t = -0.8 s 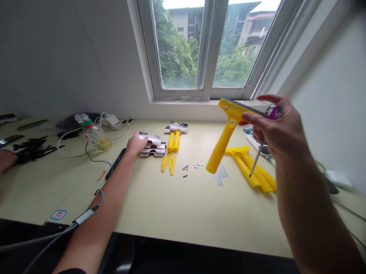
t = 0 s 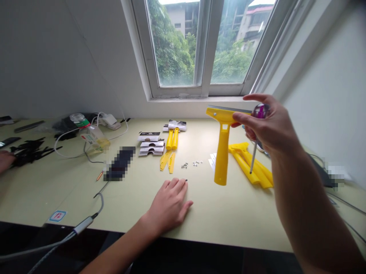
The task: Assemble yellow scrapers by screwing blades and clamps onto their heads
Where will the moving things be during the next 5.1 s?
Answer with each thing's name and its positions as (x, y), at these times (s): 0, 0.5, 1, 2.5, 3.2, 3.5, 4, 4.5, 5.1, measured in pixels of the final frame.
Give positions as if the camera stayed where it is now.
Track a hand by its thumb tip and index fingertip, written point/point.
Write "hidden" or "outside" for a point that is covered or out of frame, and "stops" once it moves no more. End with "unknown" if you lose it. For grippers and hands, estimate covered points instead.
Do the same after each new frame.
yellow scraper handle: (224, 142) (221, 141) (211, 149) (189, 181) stops
purple-handled screwdriver: (257, 133) (254, 135) (243, 139) (217, 145) (217, 145) (216, 146) (213, 149) (211, 153) (213, 149)
steel scraper blade: (229, 109) (226, 110) (212, 118) (205, 184) stops
yellow clamp plate: (225, 116) (222, 116) (209, 124) (201, 184) stops
left hand: (191, 201)/(190, 186) (159, 231)/(171, 218) (109, 251)/(126, 235) (190, 183)/(198, 181) (190, 183)/(197, 181) (189, 183)/(197, 181) (190, 184)/(197, 181) (190, 184)/(197, 181) (191, 186)/(196, 185)
right hand: (232, 116)/(241, 98) (230, 117)/(237, 101) (216, 127)/(221, 109) (212, 123)/(224, 133) (213, 117)/(226, 128) (213, 116)/(227, 127) (208, 122)/(223, 132) (224, 123)/(217, 133) (214, 143)/(213, 136)

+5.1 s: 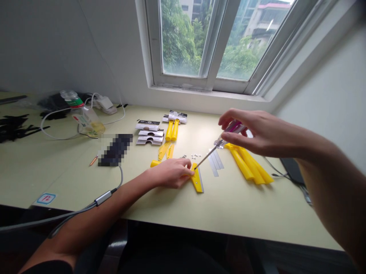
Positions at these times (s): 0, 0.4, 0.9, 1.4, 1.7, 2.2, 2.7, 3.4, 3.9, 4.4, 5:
purple-handled screwdriver: (220, 143) (216, 139) (213, 140) (218, 141) (212, 138) (216, 137) (216, 137) (216, 141) (212, 139) (223, 136) (244, 130)
small metal screw: (195, 168) (193, 168) (199, 163) (199, 163) (198, 163) (198, 163) (197, 163) (198, 164) (196, 163) (194, 165) (188, 154)
left hand: (189, 178)/(194, 178) (193, 174)/(198, 164) (199, 168)/(198, 172) (198, 168)/(198, 171) (199, 170)/(195, 172) (199, 169)/(195, 172) (199, 168)/(199, 170) (198, 170)/(199, 171) (199, 170)/(198, 172) (190, 169)/(199, 170) (189, 156)/(190, 158)
right hand: (223, 137)/(221, 130) (218, 124)/(218, 118) (216, 136)/(212, 127) (218, 128)/(222, 127) (215, 128)/(212, 122) (215, 123)/(217, 117) (219, 132)/(211, 122) (223, 132)/(216, 120) (215, 137)/(209, 120) (231, 122)/(226, 115) (260, 115)/(258, 107)

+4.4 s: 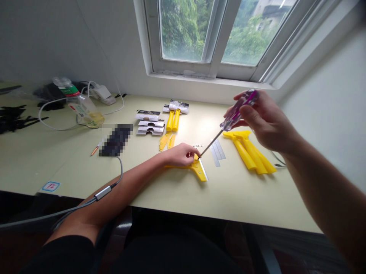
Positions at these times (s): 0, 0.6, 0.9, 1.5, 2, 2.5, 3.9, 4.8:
purple-handled screwdriver: (228, 124) (252, 117) (245, 127) (244, 146) (243, 153) (239, 157) hidden hidden
small metal screw: (195, 155) (189, 145) (185, 146) hidden hidden hidden hidden hidden
left hand: (192, 159)/(200, 160) (191, 146)/(192, 148) (183, 145)/(183, 148) (191, 175)/(198, 170) (191, 173)/(198, 169) stops
right hand: (238, 108)/(233, 101) (272, 100)/(269, 91) (261, 113)/(259, 105) (265, 135)/(261, 124) (267, 148)/(262, 133) (254, 144)/(253, 144) unknown

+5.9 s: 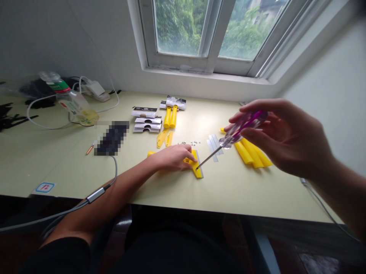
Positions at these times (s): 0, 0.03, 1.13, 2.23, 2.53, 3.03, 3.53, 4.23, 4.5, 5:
yellow scraper handle: (181, 161) (181, 161) (184, 156) (176, 151) (177, 150) (183, 148) (184, 146) (183, 162) stops
purple-handled screwdriver: (230, 140) (231, 138) (255, 163) (248, 152) (241, 155) (229, 162) (227, 160) (246, 136) (235, 139) (235, 139)
steel scraper blade: (200, 164) (200, 164) (203, 165) (216, 158) (215, 153) hidden hidden hidden hidden hidden
yellow clamp plate: (196, 164) (196, 164) (196, 159) (187, 154) (188, 153) (194, 150) (194, 148) (198, 166) stops
small metal screw: (197, 168) (197, 167) hidden hidden hidden hidden hidden (205, 166) stops
left hand: (192, 168)/(198, 164) (192, 168)/(198, 164) (189, 162)/(193, 160) (182, 157)/(184, 153) (183, 156)/(184, 153) (188, 155)/(187, 151) (190, 151)/(197, 148) (196, 167)/(200, 169) (197, 167)/(198, 169) (197, 167)/(197, 169)
right hand: (242, 136)/(241, 112) (244, 135)/(244, 110) (215, 166)/(215, 157) (216, 163)/(209, 148) (211, 151)/(210, 145) (198, 155)/(199, 145) (197, 150)/(200, 142) (265, 94)/(279, 110) (248, 100)/(256, 115) (253, 100)/(254, 115)

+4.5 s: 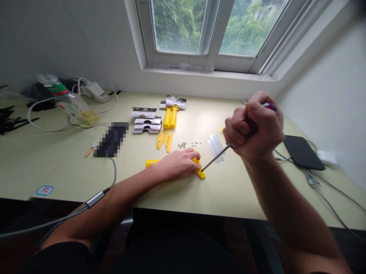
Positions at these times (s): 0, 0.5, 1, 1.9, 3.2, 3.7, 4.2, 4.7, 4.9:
purple-handled screwdriver: (236, 142) (236, 141) (239, 139) (227, 216) (228, 139) (230, 140) (256, 129) (251, 109) (227, 108)
small metal screw: (202, 170) (201, 169) (200, 168) hidden (197, 171) (196, 171) (203, 164) (197, 142) (187, 142)
right hand: (249, 99)/(258, 115) (255, 100)/(257, 115) (266, 99)/(263, 116) (196, 216)/(226, 217) (237, 113)/(232, 110) (238, 125)/(250, 114) (278, 99)/(306, 89) (284, 78)/(291, 66) (245, 77)/(247, 63)

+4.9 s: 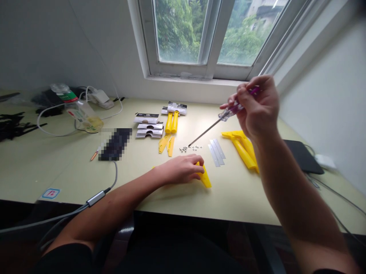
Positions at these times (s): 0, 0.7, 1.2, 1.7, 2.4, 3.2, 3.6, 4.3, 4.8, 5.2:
yellow scraper handle: (189, 171) (185, 172) (185, 172) (185, 172) (186, 166) (195, 146) (261, 142) (267, 157) (265, 153) (265, 153)
purple-handled screwdriver: (225, 115) (221, 114) (236, 116) (250, 112) (245, 159) hidden hidden (282, 154) (286, 183) (271, 169)
yellow clamp plate: (204, 176) (200, 173) (200, 173) (200, 173) (200, 170) (198, 169) (198, 169) (199, 169) (198, 158) (175, 143)
left hand: (202, 178)/(202, 176) (186, 149)/(185, 152) (183, 149)/(182, 150) (176, 145)/(177, 149) (188, 171)/(188, 168) (197, 143)/(191, 140) (194, 145)/(193, 146) (202, 170)/(201, 156) (206, 171)/(204, 145) (182, 152)/(184, 136)
right hand: (241, 88)/(242, 75) (231, 87)/(237, 81) (249, 92)/(265, 92) (268, 86)/(297, 82) (224, 160)/(222, 157) (197, 156)/(201, 152) (259, 143)/(264, 148) (259, 147)/(262, 148) (221, 161)/(224, 160) (210, 159)/(209, 157)

